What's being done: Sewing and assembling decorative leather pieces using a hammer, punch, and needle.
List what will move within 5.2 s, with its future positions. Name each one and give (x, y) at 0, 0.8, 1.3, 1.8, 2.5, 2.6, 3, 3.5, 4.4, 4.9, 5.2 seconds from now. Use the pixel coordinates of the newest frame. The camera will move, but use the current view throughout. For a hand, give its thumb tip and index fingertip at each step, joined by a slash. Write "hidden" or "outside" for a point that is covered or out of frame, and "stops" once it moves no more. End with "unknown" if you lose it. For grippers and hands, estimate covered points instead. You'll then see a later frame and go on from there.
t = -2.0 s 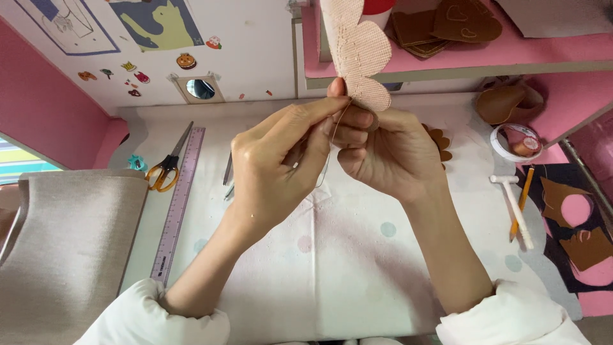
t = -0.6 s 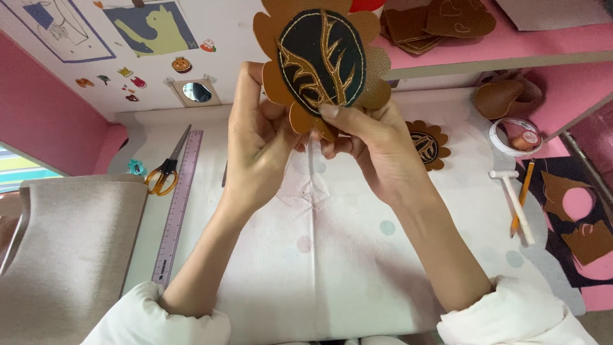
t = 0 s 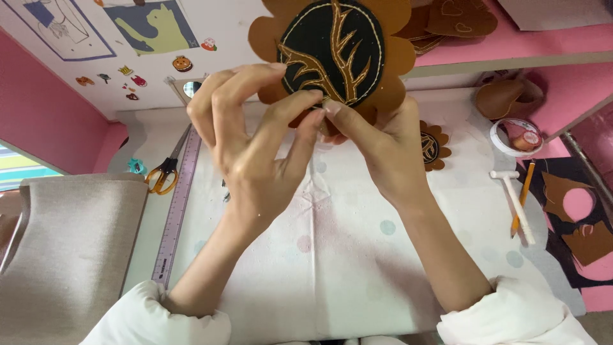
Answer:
brown leather flower with black antler center: (331, 54) (351, 44) (347, 44) (321, 60) (321, 61) (320, 59) (371, 38) (382, 29) (328, 55) (288, 80) (302, 77)
sewing needle with thread: (322, 103) (311, 98) (306, 96) hidden hidden hidden (275, 82) (284, 126) (310, 105) hidden hidden
left hand: (313, 98)/(315, 94) (269, 124)/(277, 124) (311, 107)/(314, 78) (301, 116)/(299, 117) (277, 97)/(277, 116) (284, 96)/(288, 108) (274, 88)/(294, 77) (274, 132)/(313, 132) (298, 113)/(301, 121) (291, 115)/(297, 108) (295, 117)/(299, 109)
right hand: (328, 103)/(333, 112) (342, 88)/(335, 96) (349, 88)/(325, 68) (322, 105)/(317, 110) (331, 96)/(318, 78) (327, 96)/(314, 85) (358, 70)/(361, 98) (368, 61)/(359, 66) (332, 92)/(344, 114) (322, 111)/(314, 87) (321, 113)/(324, 84)

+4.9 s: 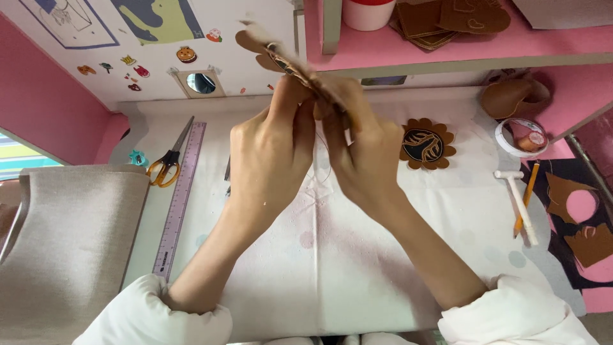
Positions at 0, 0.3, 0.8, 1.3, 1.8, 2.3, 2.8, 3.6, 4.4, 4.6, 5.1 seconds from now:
brown leather flower with black antler center: (299, 72) (313, 69) (356, 42) (345, 48) (351, 50) (362, 40) (347, 37) (360, 43) (356, 49) (354, 49) (367, 42)
sewing needle with thread: hidden hidden hidden hidden (228, 46) (282, 70) (346, 98) (349, 99) hidden hidden hidden
left hand: (301, 108)/(307, 101) (304, 110)/(309, 102) (281, 83)/(297, 96) (316, 96)/(308, 110) (230, 61)/(226, 50) (200, 40)/(201, 29) (328, 109)/(346, 97) (329, 105)/(348, 97) (311, 104)/(329, 104) (309, 105)/(329, 105) (322, 105)/(335, 104)
right hand: (332, 105)/(324, 80) (331, 107)/(336, 77) (347, 85)/(328, 87) (340, 88)/(319, 98) (347, 85)/(326, 96) (364, 74)/(350, 68) (360, 103)/(336, 83) (367, 99)/(340, 82) (360, 91)/(341, 96) (357, 99)/(337, 102) (357, 80)/(334, 104)

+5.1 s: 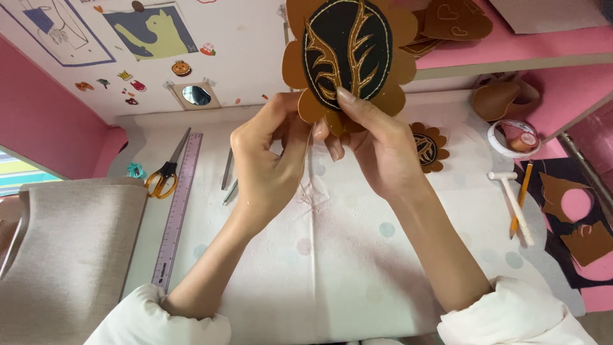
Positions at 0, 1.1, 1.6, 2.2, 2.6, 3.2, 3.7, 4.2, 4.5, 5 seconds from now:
brown leather flower with black antler center: (348, 55) (341, 61) (342, 61) (343, 63) (331, 68) (326, 72) (346, 54) (339, 55) (325, 67) (338, 70)
sewing needle with thread: hidden hidden hidden (306, 109) (301, 107) (291, 103) (281, 100) (323, 101) (308, 100) (285, 99)
left hand: (308, 115)/(319, 114) (314, 109)/(323, 115) (315, 109)/(324, 113) (296, 111)/(293, 97) (308, 115)/(288, 104) (312, 100)/(313, 94) (276, 101)/(288, 104) (317, 111)/(322, 101) (298, 121)/(297, 121) (291, 115)/(289, 122)
right hand: (341, 91)/(320, 114) (337, 102)/(327, 134) (339, 99)/(329, 129) (345, 96)/(331, 124) (332, 104)/(325, 142) (321, 109)/(324, 129) (337, 92)/(329, 113) (346, 103)/(317, 74) (330, 101)/(317, 115) (353, 88)/(329, 95)

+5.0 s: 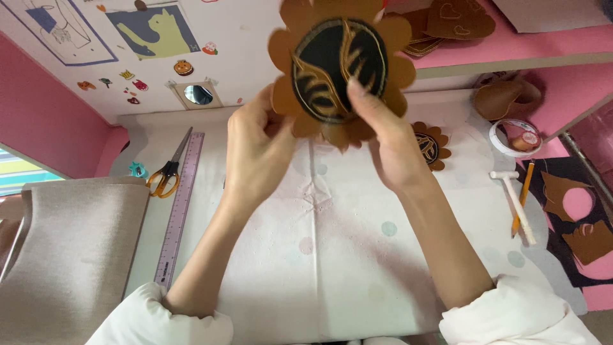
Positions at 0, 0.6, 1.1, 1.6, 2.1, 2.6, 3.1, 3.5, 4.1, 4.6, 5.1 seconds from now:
brown leather flower with black antler center: (339, 70) (393, 41) (370, 40) (339, 54) (314, 77) (307, 81) (336, 55) (333, 57) (313, 73) (329, 72) (344, 64)
sewing needle with thread: (287, 99) (260, 98) (293, 100) (322, 105) (316, 102) hidden hidden hidden hidden (221, 57) (200, 58)
left hand: (292, 115)/(290, 122) (256, 93)/(271, 108) (285, 106)/(296, 90) (313, 115)/(316, 120) (306, 119)/(305, 120) (302, 117)/(300, 134) (266, 96)/(279, 97) (310, 115)/(316, 116) (305, 109)/(315, 113) (222, 69)/(229, 71) (201, 69)/(209, 58)
right hand: (354, 88)/(330, 95) (395, 50)/(409, 58) (369, 69)/(380, 59) (344, 84)/(368, 106) (331, 99)/(335, 83) (325, 103)/(327, 80) (341, 95)/(346, 99) (338, 94)/(352, 112) (319, 106)/(327, 124) (339, 101)/(327, 106) (355, 84)/(339, 95)

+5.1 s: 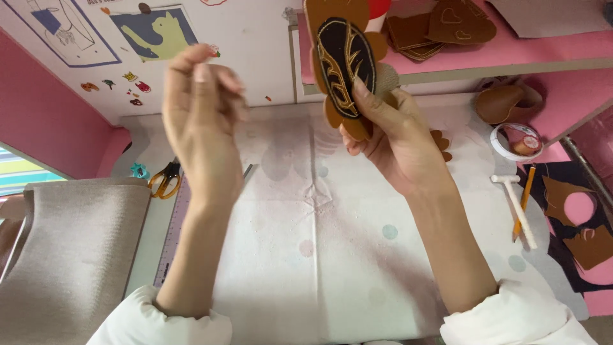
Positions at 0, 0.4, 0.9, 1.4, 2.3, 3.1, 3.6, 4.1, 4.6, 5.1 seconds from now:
brown leather flower with black antler center: (346, 67) (350, 53) (347, 55) (345, 67) (346, 69) (344, 69) (347, 68) (333, 74) (338, 68) (320, 78)
sewing needle with thread: (204, 59) (346, 115) (346, 112) (343, 112) hidden hidden hidden hidden (331, 111) (321, 106)
left hand: (205, 71)/(213, 60) (328, 124)/(339, 117) (330, 123)/(342, 111) (324, 120)/(338, 110) (317, 113)/(305, 100) (317, 113)/(323, 113) (321, 112)/(324, 112) (313, 109)/(304, 102) (327, 103)/(324, 106) (293, 135)/(301, 135)
right hand: (356, 87)/(340, 97) (353, 108)/(331, 93) (352, 104)/(329, 96) (348, 95)/(331, 91) (342, 92)/(343, 111) (339, 106)/(339, 109) (350, 100)/(345, 121) (333, 107)/(330, 122) (332, 103)/(335, 117) (321, 111)/(324, 125)

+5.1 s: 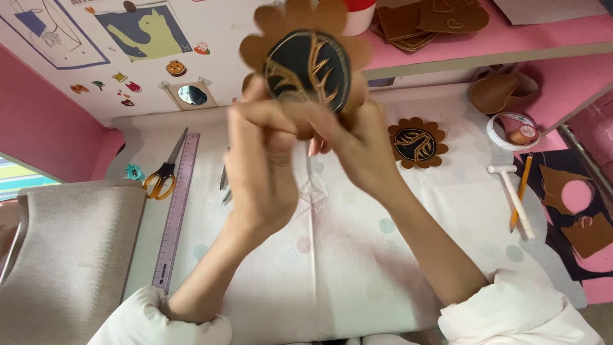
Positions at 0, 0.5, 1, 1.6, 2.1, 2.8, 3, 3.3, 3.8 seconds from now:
brown leather flower with black antler center: (307, 72) (359, 42) (315, 68) (311, 71) (406, 22) (325, 50) (316, 53) (314, 55) (297, 72)
sewing needle with thread: (308, 101) (299, 96) hidden hidden (296, 115) (313, 107) (304, 102) stops
left hand: (275, 132)/(286, 131) (299, 106)/(313, 105) (293, 124)/(294, 122) (296, 115)/(287, 131) (291, 114)/(315, 130) (295, 110)/(315, 112) (296, 110)/(298, 122) (299, 111)/(299, 125) (293, 117)/(295, 125)
right hand: (309, 105)/(313, 120) (357, 73)/(338, 67) (316, 95)/(314, 118) (311, 100)/(308, 125) (396, 44)/(400, 59) (335, 87)/(331, 98) (332, 87)/(332, 94) (329, 89)/(333, 89) (317, 94)/(323, 83)

